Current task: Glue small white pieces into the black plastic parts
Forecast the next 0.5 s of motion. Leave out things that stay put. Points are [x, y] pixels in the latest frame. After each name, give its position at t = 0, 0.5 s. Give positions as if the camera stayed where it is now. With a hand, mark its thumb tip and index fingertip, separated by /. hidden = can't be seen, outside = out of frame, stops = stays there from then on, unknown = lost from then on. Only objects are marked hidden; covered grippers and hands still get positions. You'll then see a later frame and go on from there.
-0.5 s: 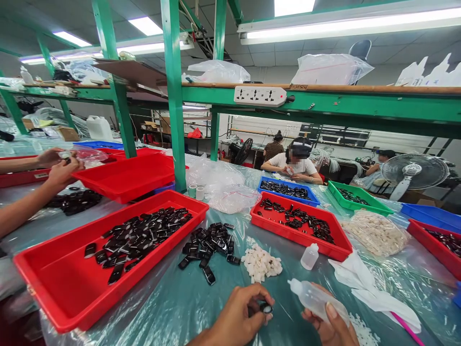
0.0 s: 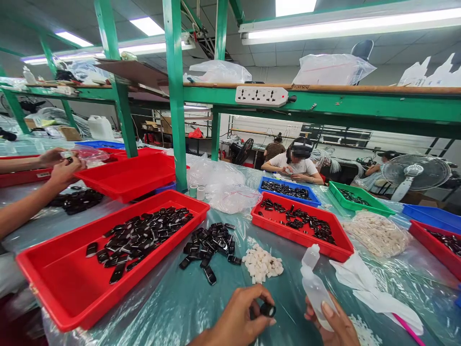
small black plastic part: [267, 309] [276, 321]
left hand: [272, 324]/[274, 309] [266, 314]/[272, 309]

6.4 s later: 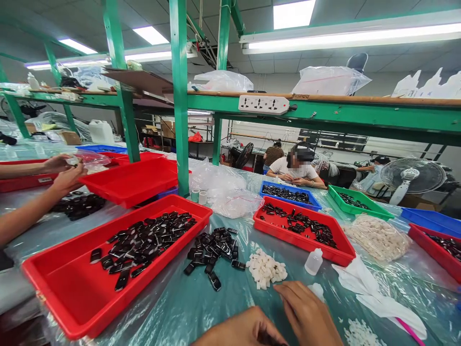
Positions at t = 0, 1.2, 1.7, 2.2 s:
left hand: outside [283, 321]/[291, 340] [281, 320]/[290, 345] [288, 317]/[295, 328]

